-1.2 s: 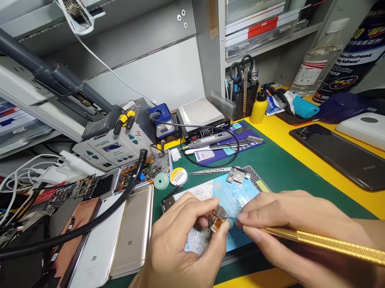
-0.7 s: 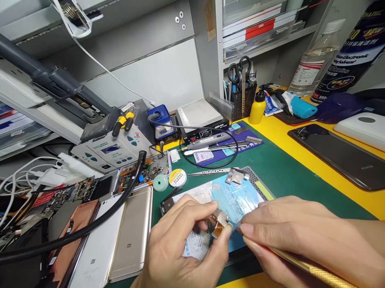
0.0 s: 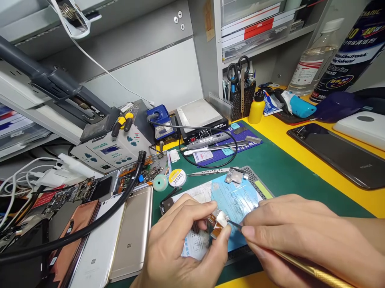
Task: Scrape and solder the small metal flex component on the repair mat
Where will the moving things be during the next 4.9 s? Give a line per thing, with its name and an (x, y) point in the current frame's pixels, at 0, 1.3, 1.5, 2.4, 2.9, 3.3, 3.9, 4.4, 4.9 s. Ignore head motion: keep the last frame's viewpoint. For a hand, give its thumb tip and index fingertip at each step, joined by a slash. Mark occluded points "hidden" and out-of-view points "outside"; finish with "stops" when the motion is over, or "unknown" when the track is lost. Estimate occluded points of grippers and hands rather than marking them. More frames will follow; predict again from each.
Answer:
gold-handled precision knife: (298, 262) (288, 265) (289, 264) (302, 218) (285, 181) (281, 181) (280, 181) stops
left hand: (216, 225)/(217, 210) (212, 223)/(218, 213) (212, 223)/(218, 213) (213, 221)/(218, 212) (216, 228)/(223, 205) (217, 225)/(226, 205) (220, 227)/(226, 206) (219, 227)/(226, 206) (222, 227)/(231, 210)
right hand: (258, 236)/(241, 243) (249, 236)/(234, 238) (251, 233)/(236, 235) (242, 210)/(246, 225) (238, 214)/(249, 208) (236, 218)/(250, 213) (236, 222)/(251, 215) stops

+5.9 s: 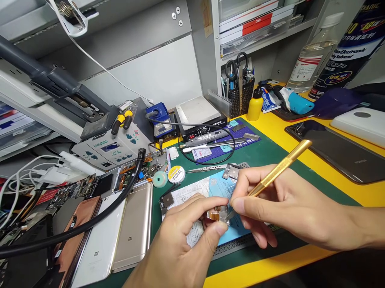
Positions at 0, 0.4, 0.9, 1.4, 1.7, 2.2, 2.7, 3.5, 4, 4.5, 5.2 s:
left hand: (221, 220)/(231, 207) (222, 220)/(232, 206) (222, 222)/(230, 206) (223, 220)/(232, 204) (223, 222)/(231, 207) (223, 223)/(231, 206) (222, 223)/(231, 205) (221, 220)/(227, 203) (220, 221)/(225, 205) stops

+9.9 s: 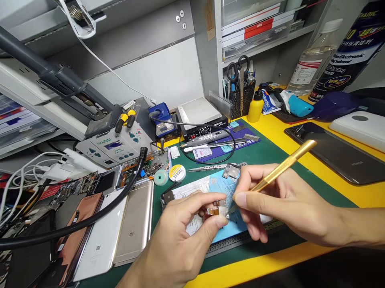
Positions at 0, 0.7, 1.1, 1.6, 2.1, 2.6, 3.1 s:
gold-handled precision knife: (272, 177) (269, 177) (267, 173) (270, 165) (277, 164) stops
small metal component with orange flex cable: (218, 209) (219, 210) (219, 210) (213, 210) (213, 217) stops
left hand: (221, 216)/(229, 203) (223, 217)/(229, 201) (221, 218)/(229, 201) (209, 216)/(221, 204) (195, 224)/(199, 213) (194, 240)/(201, 239) (210, 224)/(215, 213)
right hand: (231, 211)/(246, 206) (233, 211)/(248, 205) (229, 199)/(245, 200) (235, 186)/(251, 193) (240, 181)/(256, 191) stops

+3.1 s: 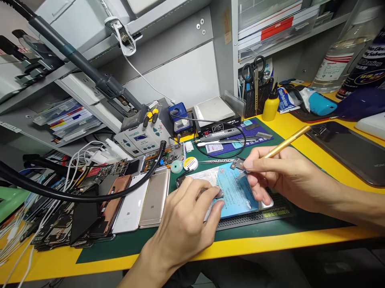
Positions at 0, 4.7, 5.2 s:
gold-handled precision knife: (273, 153) (284, 155) (298, 156)
left hand: (216, 202)/(220, 194) outside outside
right hand: (240, 163)/(254, 175) (235, 174)/(239, 169) (240, 167)/(245, 175)

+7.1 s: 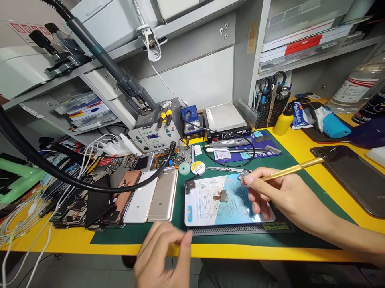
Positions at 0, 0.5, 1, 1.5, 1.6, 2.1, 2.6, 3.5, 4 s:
left hand: (183, 236)/(184, 251) (200, 204)/(207, 188) (201, 201)/(209, 186) (202, 200)/(210, 184) (203, 201)/(211, 185) (202, 202)/(212, 187) (201, 200)/(210, 185) (198, 199)/(209, 188) (203, 200)/(212, 189)
right hand: (241, 177)/(248, 192) (240, 179)/(252, 195) (241, 184)/(249, 194) (243, 180)/(250, 195) (241, 181)/(250, 195) (243, 179)/(250, 194) (245, 177)/(251, 194) (240, 186)/(250, 193) (239, 184)/(249, 192)

